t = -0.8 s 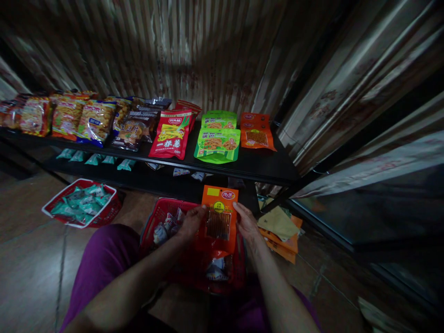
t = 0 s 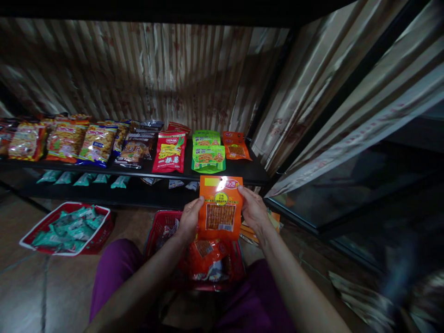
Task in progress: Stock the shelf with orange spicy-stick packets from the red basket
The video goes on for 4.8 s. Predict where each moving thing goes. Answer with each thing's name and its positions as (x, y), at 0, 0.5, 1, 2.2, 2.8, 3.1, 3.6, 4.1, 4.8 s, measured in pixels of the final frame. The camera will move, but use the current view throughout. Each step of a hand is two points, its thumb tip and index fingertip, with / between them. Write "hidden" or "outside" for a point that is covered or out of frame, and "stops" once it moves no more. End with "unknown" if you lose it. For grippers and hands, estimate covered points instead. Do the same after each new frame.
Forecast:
orange spicy-stick packet: (220, 208) (222, 210) (215, 212) (219, 206) (218, 203) (214, 200) (212, 198) (216, 196) (215, 218)
left hand: (205, 197)/(210, 201) (209, 205)/(212, 203) (201, 202)/(203, 200) (207, 217)/(209, 211) (208, 211)/(209, 205) (206, 207)/(207, 202) (205, 207)/(206, 200) (222, 225)/(222, 209) (204, 189)/(204, 188)
right hand: (238, 188)/(235, 187) (239, 187)/(238, 187) (232, 198)/(230, 197) (233, 197)/(233, 194) (232, 200)/(239, 183) (231, 207)/(236, 188) (226, 213)/(224, 197) (213, 216)/(217, 196) (227, 218)/(222, 215)

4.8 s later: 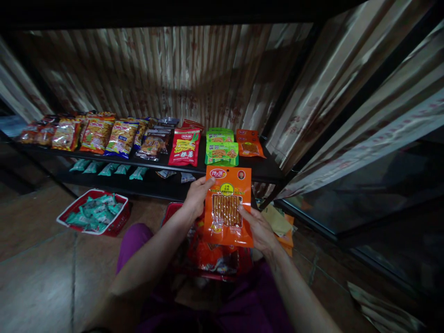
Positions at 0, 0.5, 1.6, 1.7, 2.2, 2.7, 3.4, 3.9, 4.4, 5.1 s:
orange spicy-stick packet: (228, 206) (226, 206) (227, 207) (227, 204) (225, 200) (229, 194) (230, 186) (227, 180) (228, 182) (232, 187)
left hand: (218, 179)/(218, 179) (212, 178)/(211, 180) (216, 196)/(213, 197) (214, 195)/(212, 195) (212, 192)/(210, 192) (219, 202)/(220, 199) (218, 209)/(219, 200) (216, 204)/(216, 195) (219, 207)/(218, 197) (221, 211)/(222, 201)
right hand: (239, 206)/(234, 205) (241, 204)/(235, 202) (243, 187)/(241, 186) (242, 189)/(241, 188) (238, 192)/(240, 191) (242, 186)/(245, 186) (243, 185)/(244, 182) (237, 205)/(236, 195) (243, 199)/(242, 195) (247, 200)/(244, 200)

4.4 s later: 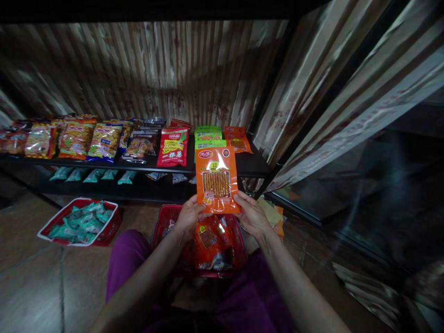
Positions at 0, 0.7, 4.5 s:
orange spicy-stick packet: (216, 180) (221, 185) (242, 146)
left hand: (209, 206)/(209, 196) (212, 210)/(212, 200) (242, 161)/(237, 154)
right hand: (232, 196)/(231, 192) (236, 197)/(234, 197) (252, 151)/(255, 150)

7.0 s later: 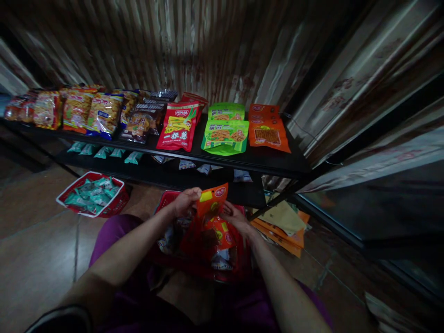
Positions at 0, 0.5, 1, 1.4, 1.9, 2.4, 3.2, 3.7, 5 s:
orange spicy-stick packet: (207, 214) (213, 209) (215, 208) (221, 202) (217, 208) (213, 207) (209, 205) (215, 210) (214, 196)
left hand: (203, 195)/(200, 198) (197, 184)/(196, 185) (203, 194)/(206, 189) (209, 199)/(213, 194) (201, 199)/(209, 191) (196, 194)/(205, 190) (196, 186)/(201, 183) (201, 188)/(203, 186) (202, 202)/(207, 193)
right hand: (220, 214)/(219, 200) (226, 216)/(220, 210) (228, 215)/(222, 210) (238, 213)/(233, 207) (254, 187)/(251, 181) (253, 180)/(255, 174) (243, 197)/(242, 185) (244, 203)/(245, 190) (239, 208)/(251, 183)

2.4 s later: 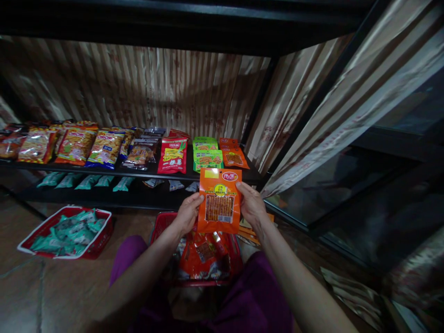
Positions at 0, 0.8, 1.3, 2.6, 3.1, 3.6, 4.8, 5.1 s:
orange spicy-stick packet: (219, 201) (217, 200) (219, 203) (217, 196) (211, 191) (212, 209) (203, 215) (198, 217)
left hand: (206, 197)/(209, 196) (205, 193)/(206, 192) (207, 194)/(207, 194) (209, 203)/(210, 198) (215, 212)/(216, 203) (216, 231)/(217, 216) (187, 195)/(186, 198) (185, 196)/(184, 199)
right hand: (235, 184)/(235, 182) (232, 194)/(230, 189) (233, 199)/(231, 192) (230, 203)/(233, 188) (216, 206)/(217, 191) (221, 207)/(218, 206) (212, 209)/(209, 209) (212, 206)/(207, 205)

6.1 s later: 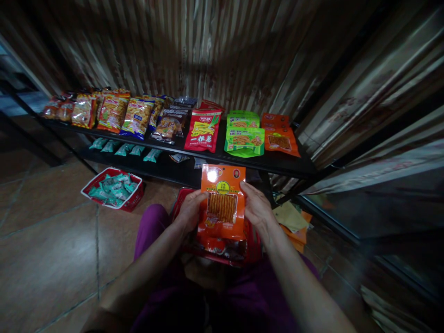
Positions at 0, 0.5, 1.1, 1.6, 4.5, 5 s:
orange spicy-stick packet: (222, 203) (221, 201) (216, 189) (217, 186) (287, 141) (284, 143)
left hand: (211, 193)/(213, 193) (210, 190)/(211, 190) (206, 190)/(207, 188) (207, 188)/(208, 185) (281, 155)/(284, 150) (281, 159)/(284, 154)
right hand: (238, 183)/(239, 182) (234, 193)/(234, 191) (232, 204)/(229, 197) (230, 211)/(229, 204) unknown

